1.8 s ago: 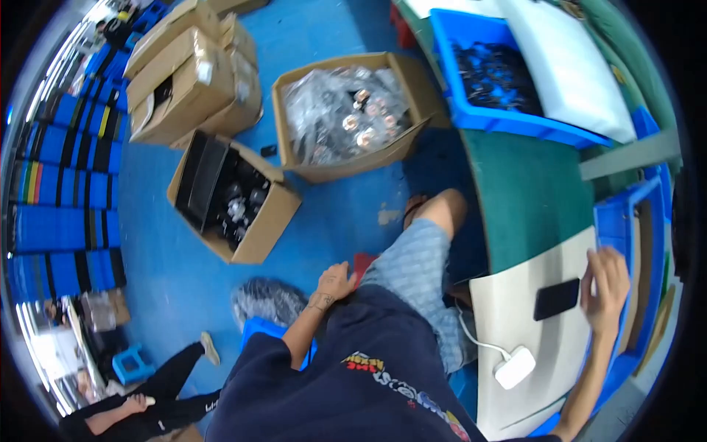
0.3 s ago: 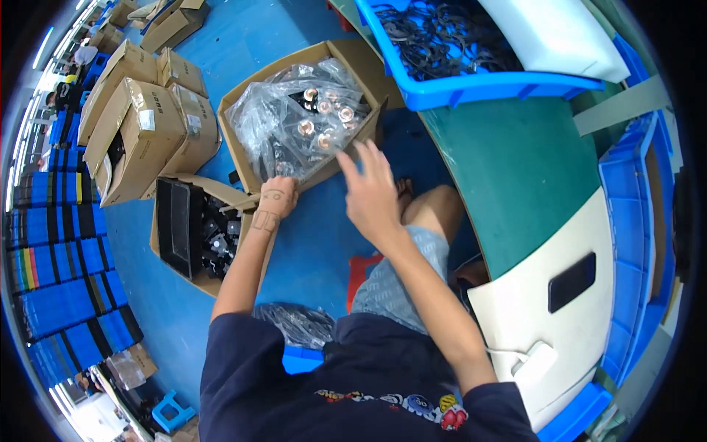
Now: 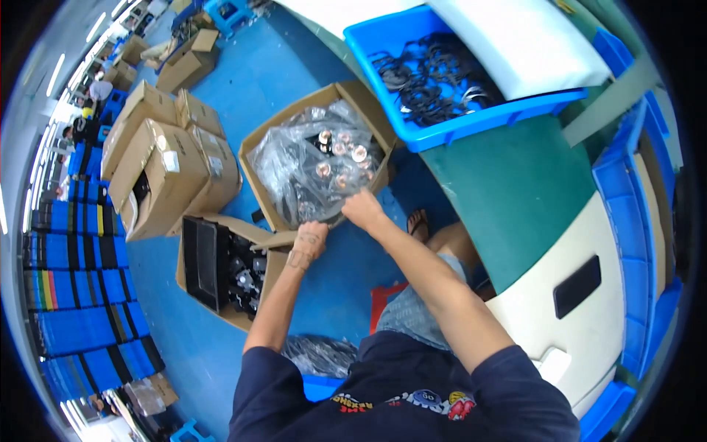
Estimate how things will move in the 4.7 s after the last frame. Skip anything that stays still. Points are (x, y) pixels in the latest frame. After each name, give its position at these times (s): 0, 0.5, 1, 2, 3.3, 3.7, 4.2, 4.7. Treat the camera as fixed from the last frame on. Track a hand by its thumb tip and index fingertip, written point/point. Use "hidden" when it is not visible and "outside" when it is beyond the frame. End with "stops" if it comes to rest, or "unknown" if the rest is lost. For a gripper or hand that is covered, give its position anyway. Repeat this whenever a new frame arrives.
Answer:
open cardboard box of chargers with plastic liner: (315, 164) (328, 194) (363, 237) (398, 253) stops
black wireless charger with coiled cable: hidden hidden hidden hidden (611, 371) (596, 367) (602, 352) (600, 359)
left hand: (320, 234)/(319, 230) (338, 284)/(337, 280) (366, 321)/(364, 320) (380, 209)/(382, 222) (636, 350)/(633, 350) (611, 340)/(610, 340) (607, 343)/(608, 338) (603, 350)/(603, 345)
right hand: (347, 208)/(350, 211) (360, 258)/(365, 260) (399, 311)/(401, 314) (479, 380)/(480, 367) (624, 362)/(618, 360) (601, 361)/(598, 360) (597, 357)/(605, 356) (605, 357)/(610, 359)

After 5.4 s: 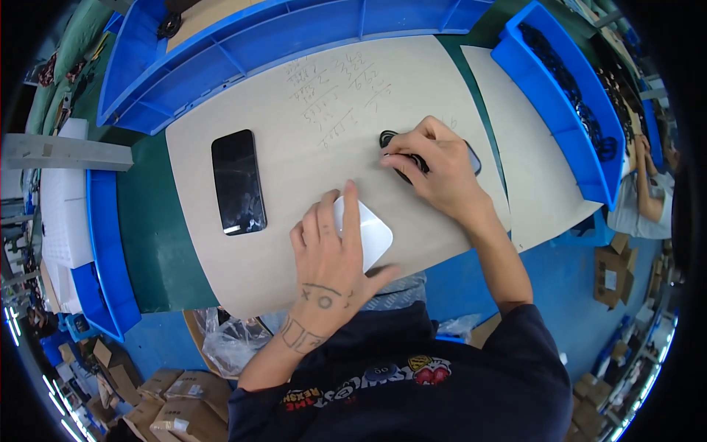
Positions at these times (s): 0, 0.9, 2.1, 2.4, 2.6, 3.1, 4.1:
white square USB hub: (362, 232) (365, 236) (344, 235) (356, 217) (334, 203) (328, 208) (328, 208)
black wireless charger with coiled cable: (431, 157) (409, 210) (419, 177) (362, 152) (359, 133) (400, 127) (439, 175)
left hand: (379, 249)/(350, 187) (376, 256)/(366, 190) (363, 274)/(348, 186) (373, 245)/(340, 163) (365, 242)/(322, 192) (241, 303)/(224, 311) (236, 296)/(227, 287)
right hand: (396, 154)/(398, 146) (394, 215)/(385, 204) (377, 201)/(372, 195) (376, 177)/(360, 171) (382, 159)/(366, 151) (438, 156)/(422, 141) (450, 193)/(435, 183)

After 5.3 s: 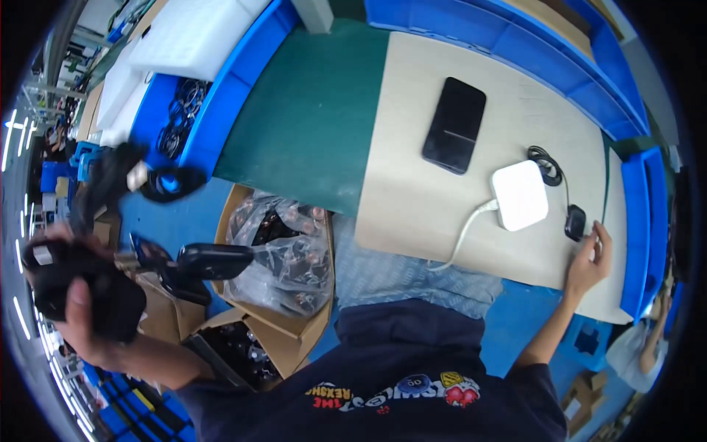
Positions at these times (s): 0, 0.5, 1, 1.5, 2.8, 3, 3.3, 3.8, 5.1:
black wireless charger with coiled cable: hidden hidden hidden hidden hidden hidden (385, 140) (426, 77) (598, 253)
bunch of black chargers and cables: (127, 260) (347, 60) (330, 95) stops
bunch of black chargers and cables: hidden hidden hidden hidden (240, 245) (182, 270) (95, 199) (341, 104) (341, 116)
left hand: (85, 278)/(55, 226) (339, 94)/(352, 52) (292, 240)/(291, 237) (286, 223)/(276, 215) (234, 249)/(228, 231) (180, 279)/(172, 250) (94, 212)/(89, 165) (339, 108)/(349, 79) (560, 262)/(572, 232)
right hand: (594, 236)/(599, 222) (590, 237)/(594, 223) (600, 233)/(605, 219) (585, 239)/(587, 221) (593, 239)/(596, 224) (593, 240)/(595, 224) (584, 240)/(587, 225) (586, 231)/(589, 218) (607, 240)/(612, 227)

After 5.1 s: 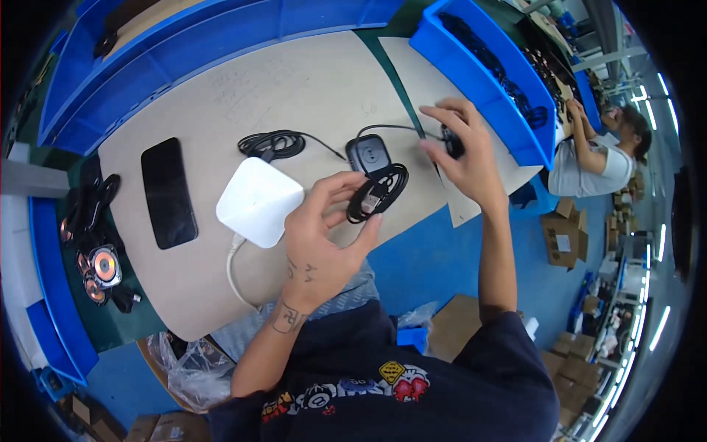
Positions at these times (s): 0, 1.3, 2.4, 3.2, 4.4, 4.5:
white square USB hub: (258, 201) (258, 201) (300, 225) (301, 235) (299, 226) (299, 226)
black wireless charger with coiled cable: (425, 160) (421, 145) (403, 148) (408, 142) (428, 146) (436, 145)
left hand: (369, 219)/(358, 180) (364, 194)/(347, 167) (325, 259)/(287, 193) (325, 262)/(296, 207) (344, 154)/(336, 128) (354, 147)/(344, 126)
right hand: (430, 136)/(426, 118) (377, 189)/(381, 169) (346, 202)/(352, 186) (341, 199)/(360, 188) (423, 166)/(426, 133) (426, 164)/(432, 132)

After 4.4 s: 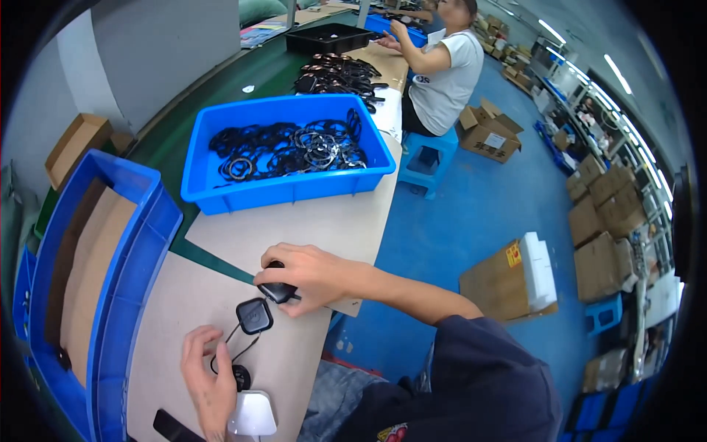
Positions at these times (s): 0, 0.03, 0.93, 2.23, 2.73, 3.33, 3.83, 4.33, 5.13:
black smartphone: (177, 428) (177, 428) (177, 428) (177, 428) (180, 441) (146, 341) (161, 322) stops
black wireless charger with coiled cable: (254, 316) (254, 316) (245, 306) (229, 298) (220, 299) (176, 309) (182, 322) (185, 316) hidden
black wireless charger with coiled cable: (278, 286) (280, 284) (284, 292) (279, 301) (260, 305) stops
left hand: (232, 359)/(215, 345) (233, 347)/(219, 335) (263, 312)/(228, 301) (197, 366)/(158, 347) (177, 422)/(141, 424) (122, 306)/(123, 282) (132, 277)/(135, 279) (145, 265)/(136, 277) (180, 328)/(163, 312)
right hand: (290, 300)/(266, 282) (289, 301)/(266, 282) (264, 301)/(259, 294) (306, 318)/(279, 286) (239, 307)/(204, 287) (196, 342)/(158, 300) (190, 352)/(154, 298) (173, 314)/(164, 304) (175, 296)/(161, 304)

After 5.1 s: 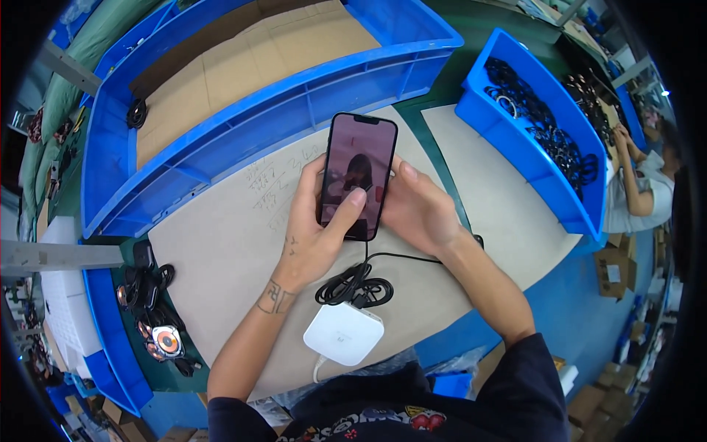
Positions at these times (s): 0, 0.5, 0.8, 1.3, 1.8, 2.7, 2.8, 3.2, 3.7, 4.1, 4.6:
black smartphone: (357, 177) (364, 174) (372, 173) (294, 187) (427, 232) (475, 246) (474, 245) (468, 251) (462, 261) stops
black wireless charger with coiled cable: hidden hidden hidden (405, 172) (406, 180) (408, 193) (408, 193) (408, 193) (377, 192) (348, 277) (337, 269)
left hand: (361, 196)/(342, 159) (387, 222)/(343, 160) (392, 216)/(343, 149) (317, 228)/(279, 187) (415, 288)/(401, 207) (452, 272)/(454, 216) (451, 274)/(450, 217) (437, 276)/(458, 227) (348, 308)/(316, 291) (335, 300)/(316, 285) (308, 312)/(302, 297)
right hand: (401, 165)/(355, 153) (399, 170)/(356, 149) (395, 164)/(359, 156) (392, 150)/(386, 142) (514, 161)/(513, 138) (485, 255)/(487, 213) (480, 261)/(476, 217) (482, 273)/(478, 221) (369, 219)/(360, 208) (356, 276)/(351, 244) (332, 302)/(340, 279)

